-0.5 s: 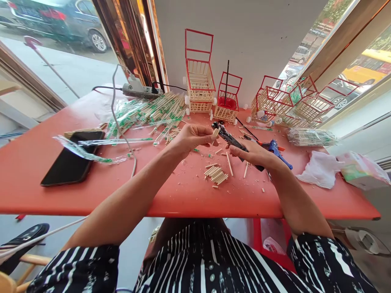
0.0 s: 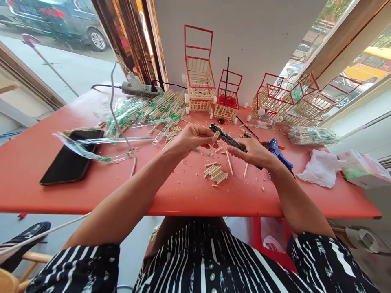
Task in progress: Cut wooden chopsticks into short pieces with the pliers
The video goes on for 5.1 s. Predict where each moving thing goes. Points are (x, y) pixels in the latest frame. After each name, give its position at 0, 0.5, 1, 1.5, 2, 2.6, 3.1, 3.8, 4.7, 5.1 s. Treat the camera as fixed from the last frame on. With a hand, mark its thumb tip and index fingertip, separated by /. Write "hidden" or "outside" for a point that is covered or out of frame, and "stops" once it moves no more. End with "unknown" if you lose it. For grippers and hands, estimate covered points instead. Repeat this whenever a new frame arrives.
black cutting pliers: (229, 139) (226, 141) (223, 142) (223, 141) (222, 139) (221, 139) (222, 140) (231, 132) (234, 132) (234, 133)
left hand: (223, 142)/(219, 141) (220, 144)/(215, 142) (216, 146)/(212, 143) (216, 143)/(212, 140) (215, 142)/(211, 138) (214, 142)/(211, 139) (214, 142)/(211, 138) (215, 141)/(211, 142) (206, 164)/(203, 166) (208, 169)/(204, 172)
right hand: (224, 147)/(235, 154) (221, 148)/(233, 156) (218, 149)/(225, 156) (218, 147)/(224, 155) (217, 146)/(224, 153) (217, 146)/(228, 158) (217, 146)/(225, 155) (230, 134)/(233, 152) (233, 131)/(233, 151) (233, 131)/(233, 150)

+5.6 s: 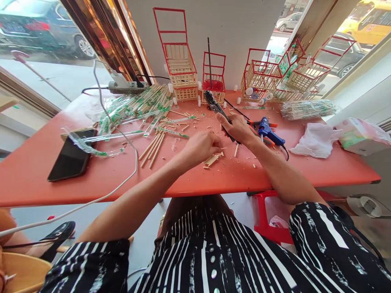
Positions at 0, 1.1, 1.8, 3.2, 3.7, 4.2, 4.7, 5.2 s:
black cutting pliers: (219, 112) (247, 85) (246, 85) (227, 105) (227, 110) (233, 109) (237, 103) (240, 98)
wooden chopstick segment: (220, 146) (220, 146) (220, 138) (220, 135) (230, 141) (231, 150) (233, 147) (234, 147)
left hand: (217, 149)/(217, 152) (219, 133)/(218, 137) (216, 137)/(217, 139) (222, 139)/(217, 137) (230, 142)/(225, 143) (225, 143)/(224, 147) (228, 140)/(230, 142) (237, 148)/(229, 145)
right hand: (214, 111)/(223, 131) (253, 79)/(231, 105) (246, 81)/(228, 108) (226, 123)/(234, 127) (233, 126)/(238, 130) (232, 126)/(239, 126) (237, 118)/(240, 118) (237, 112)/(242, 115)

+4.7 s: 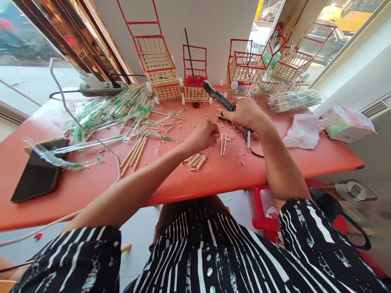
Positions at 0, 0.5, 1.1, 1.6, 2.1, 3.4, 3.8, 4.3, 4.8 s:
black cutting pliers: (221, 98) (223, 93) (224, 92) (228, 84) (225, 78) (222, 80) (231, 70) (211, 90) (208, 92)
wooden chopstick segment: (221, 145) (222, 144) (224, 140) (224, 121) (210, 110) (208, 122) (208, 121) (205, 119) (207, 125)
wooden chopstick segment: (225, 145) (225, 145) (226, 142) (226, 121) (212, 110) (209, 122) (210, 121) (207, 119) (208, 125)
left hand: (216, 138)/(217, 140) (226, 145)/(217, 142) (212, 143)/(214, 141) (223, 130)/(211, 130) (217, 114)/(207, 117) (209, 128)/(208, 130) (214, 127)/(210, 129) (217, 125)/(211, 127) (218, 127)/(208, 130)
right hand: (222, 114)/(226, 114) (222, 108)/(228, 110) (223, 108)/(228, 108) (224, 99)/(230, 106) (204, 96)/(211, 106) (213, 99)/(214, 101) (219, 91)/(221, 96) (201, 109)/(216, 114) (197, 113)/(211, 118)

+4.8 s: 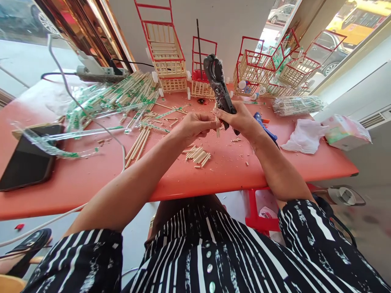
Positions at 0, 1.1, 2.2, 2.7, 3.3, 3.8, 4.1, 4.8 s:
black cutting pliers: (220, 90) (225, 90) (219, 93) (213, 96) (206, 112) (207, 114) (212, 100) (216, 95)
wooden chopstick segment: (217, 123) (217, 122) (209, 123) (206, 123) (204, 126) stops
wooden chopstick segment: (219, 123) (219, 121) (212, 124) (208, 124) (205, 127) stops
left hand: (228, 126)/(216, 128) (190, 138)/(195, 132) (207, 125)/(208, 123) (217, 125)/(210, 129) (205, 129)/(206, 133) (204, 128)/(206, 130) (212, 120)/(208, 123) (215, 119)/(209, 124)
right hand: (207, 110)/(220, 116) (209, 106)/(221, 114) (201, 108)/(213, 117) (200, 113)/(212, 118) (203, 120)/(210, 125) (204, 119)/(208, 124) (200, 113)/(208, 120) (199, 110)/(209, 117)

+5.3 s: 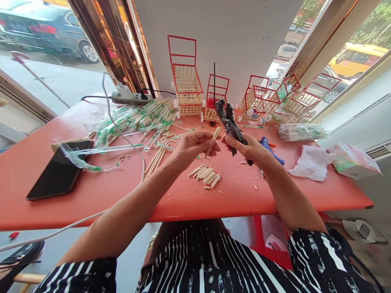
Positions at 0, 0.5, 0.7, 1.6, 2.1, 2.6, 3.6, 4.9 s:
black cutting pliers: (232, 128) (227, 133) (227, 134) (225, 136) (224, 136) (222, 135) (223, 134) (224, 132)
wooden chopstick segment: (212, 141) (208, 139) (208, 140) (206, 142) (205, 143) (204, 143) (204, 141) (206, 137)
wooden chopstick segment: (214, 141) (210, 139) (210, 140) (208, 142) (207, 143) (205, 143) (206, 141) (208, 137)
left hand: (220, 142)/(220, 140) (217, 137)/(216, 137) (217, 138)/(217, 135) (215, 142)/(216, 137) (213, 142)/(213, 137) (211, 142)/(212, 137) (211, 140)/(213, 135) (213, 138)/(214, 135)
right hand: (223, 136)/(226, 146) (220, 142)/(227, 150) (220, 142)/(227, 152) (218, 143)/(232, 152) (217, 143)/(237, 150) (216, 143)/(234, 150) (218, 139)/(226, 152) (220, 138)/(234, 149)

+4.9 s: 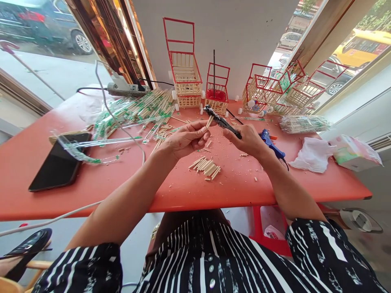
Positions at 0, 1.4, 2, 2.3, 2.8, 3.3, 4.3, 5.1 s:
right hand: (220, 129)/(234, 141) (220, 129)/(229, 139) (220, 128)/(228, 139) (220, 130)/(232, 139) (221, 126)/(222, 143) (221, 126)/(223, 139) (220, 129)/(231, 140) (225, 123)/(224, 145)

